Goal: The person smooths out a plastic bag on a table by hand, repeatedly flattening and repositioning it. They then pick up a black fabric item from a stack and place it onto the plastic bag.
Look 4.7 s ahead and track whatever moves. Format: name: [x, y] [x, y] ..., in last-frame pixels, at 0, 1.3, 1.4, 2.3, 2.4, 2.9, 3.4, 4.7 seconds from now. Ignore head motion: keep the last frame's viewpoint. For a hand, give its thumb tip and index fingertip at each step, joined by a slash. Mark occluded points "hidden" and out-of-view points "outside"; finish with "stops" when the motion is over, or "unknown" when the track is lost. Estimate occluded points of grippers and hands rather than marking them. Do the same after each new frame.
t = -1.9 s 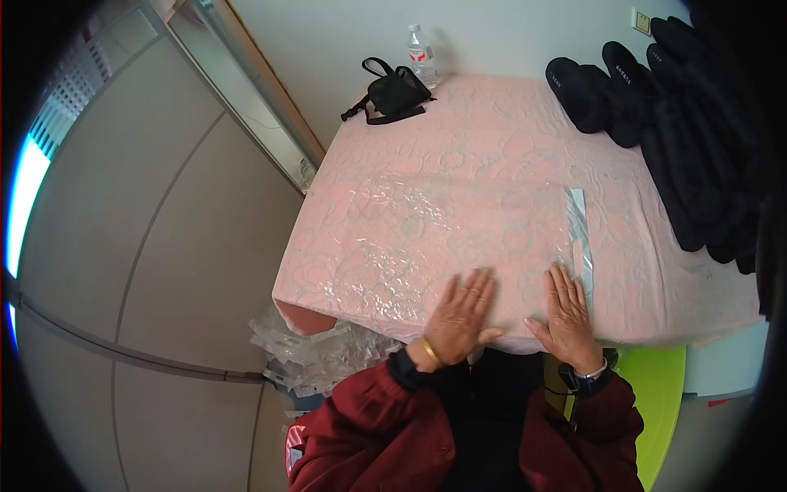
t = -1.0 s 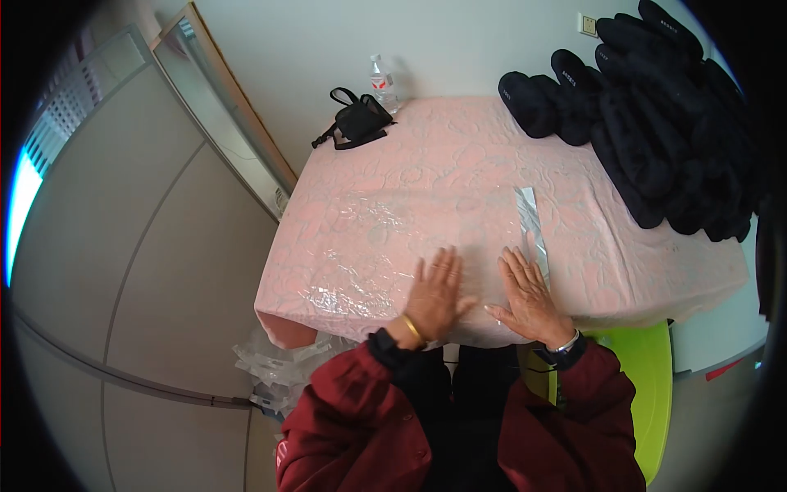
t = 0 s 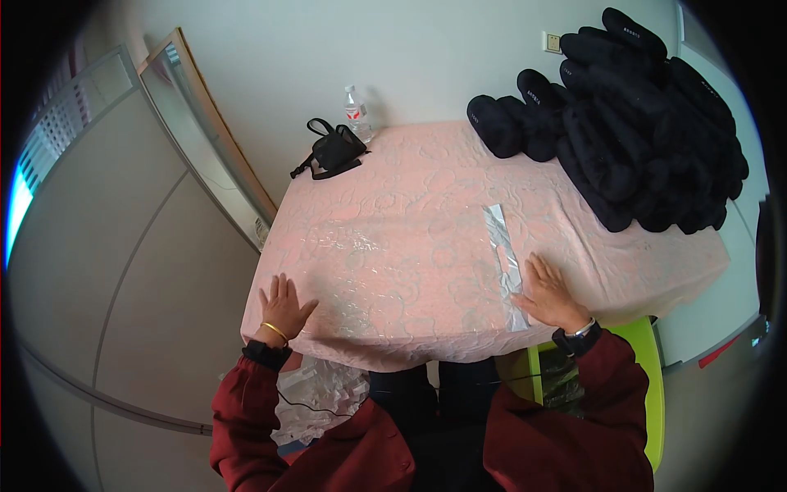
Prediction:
clear plastic bag with white handle: [403, 277] [412, 281] [414, 278] [424, 274] [425, 275] [431, 270] [427, 273] [405, 221]
left hand: [315, 303]/[287, 279] [367, 247]/[340, 215] [421, 260]/[401, 222] [344, 254]/[316, 228] [348, 244]/[323, 213] [418, 246]/[407, 220] [361, 225]/[359, 211] [265, 253]/[265, 249]
right hand: [511, 301]/[525, 259] [477, 276]/[479, 236] [463, 277]/[464, 237] [492, 285]/[485, 256] [495, 262]/[501, 229] [469, 256]/[472, 225] [489, 223]/[493, 204] [554, 238]/[557, 233]

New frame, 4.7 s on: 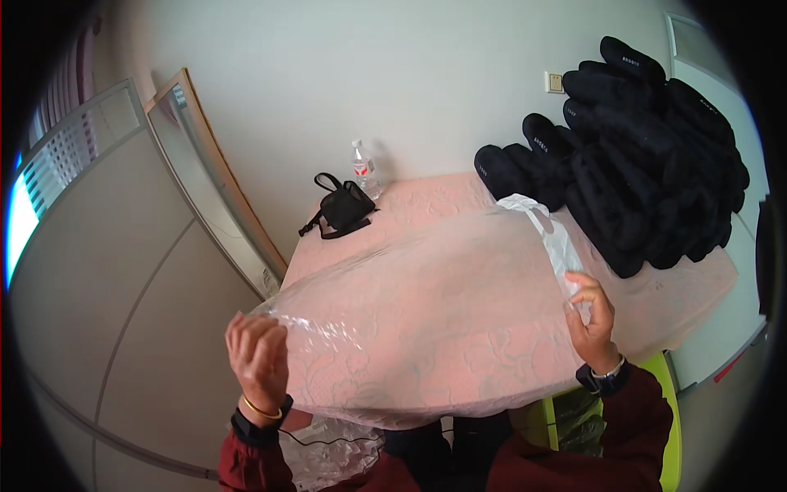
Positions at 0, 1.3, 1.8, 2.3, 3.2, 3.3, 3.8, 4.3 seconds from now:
clear plastic bag with white handle: [424, 301] [415, 341] [421, 336] [415, 340] [434, 316] stops
left hand: [277, 331]/[277, 328] [427, 396]/[402, 355] [344, 407]/[321, 367] [330, 405]/[328, 398] [383, 397]/[380, 388] [400, 385]/[397, 375] [403, 381]/[384, 348] [380, 394]/[362, 370]
right hand: [573, 303]/[576, 299] [494, 382]/[497, 338] [512, 394]/[513, 367] [488, 424]/[486, 409] [533, 351]/[534, 321] [512, 362]/[512, 328] [486, 384]/[491, 337] [512, 384]/[514, 351]

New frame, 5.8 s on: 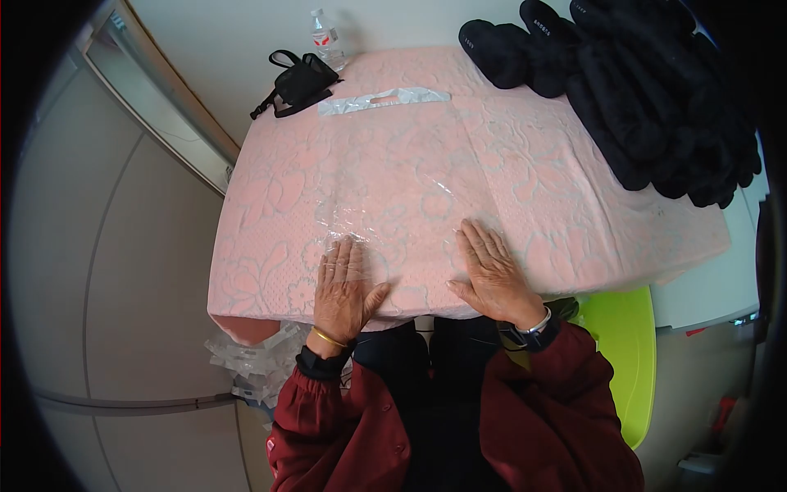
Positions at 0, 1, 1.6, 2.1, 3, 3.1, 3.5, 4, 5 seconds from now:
black fabric pillow with white lettering: [620, 106] [620, 106] [624, 100] [616, 100] [514, 92] [501, 94] [558, 86] [489, 156] [411, 265]
left hand: [387, 285]/[355, 246] [417, 323]/[378, 264] [412, 319]/[388, 266] [417, 322]/[384, 272] [413, 319]/[382, 271] [413, 318]/[384, 270] [410, 320]/[383, 272] [425, 337]/[387, 272] [437, 327]/[423, 243]
right hand: [455, 284]/[465, 231] [587, 213]/[610, 186] [624, 132]/[661, 129] [628, 142]/[658, 137] [527, 160]/[526, 125] [519, 159]/[522, 131] [590, 133]/[600, 127] [518, 256]/[537, 237] [436, 297]/[445, 227]

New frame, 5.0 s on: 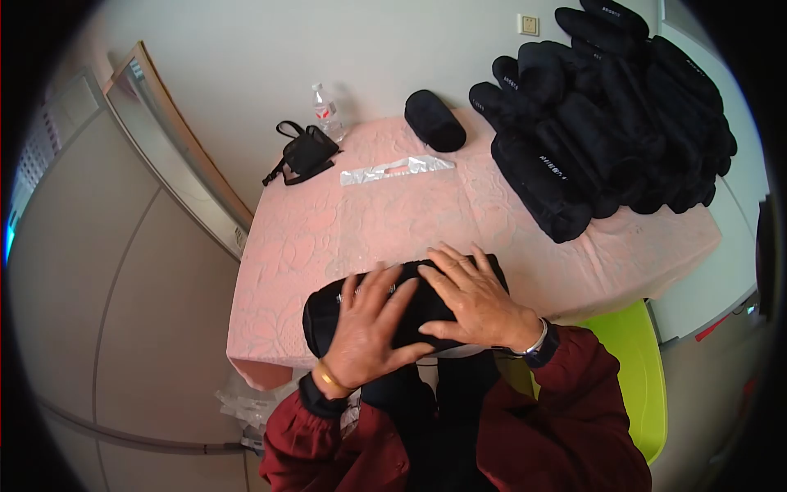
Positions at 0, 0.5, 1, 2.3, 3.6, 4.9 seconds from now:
black fabric pillow with white lettering: [406, 304] [403, 288] [399, 295] [397, 277] [409, 275] [391, 278]
left hand: [429, 349]/[411, 279] [389, 346]/[356, 269] [351, 342]/[311, 299] [413, 322]/[379, 264] [319, 312]/[287, 272] [392, 327]/[369, 255]
right hand: [427, 325]/[429, 266] [462, 329]/[461, 267] [475, 316]/[487, 261] [458, 291]/[461, 259] [504, 259]/[519, 217] [453, 310]/[441, 243]

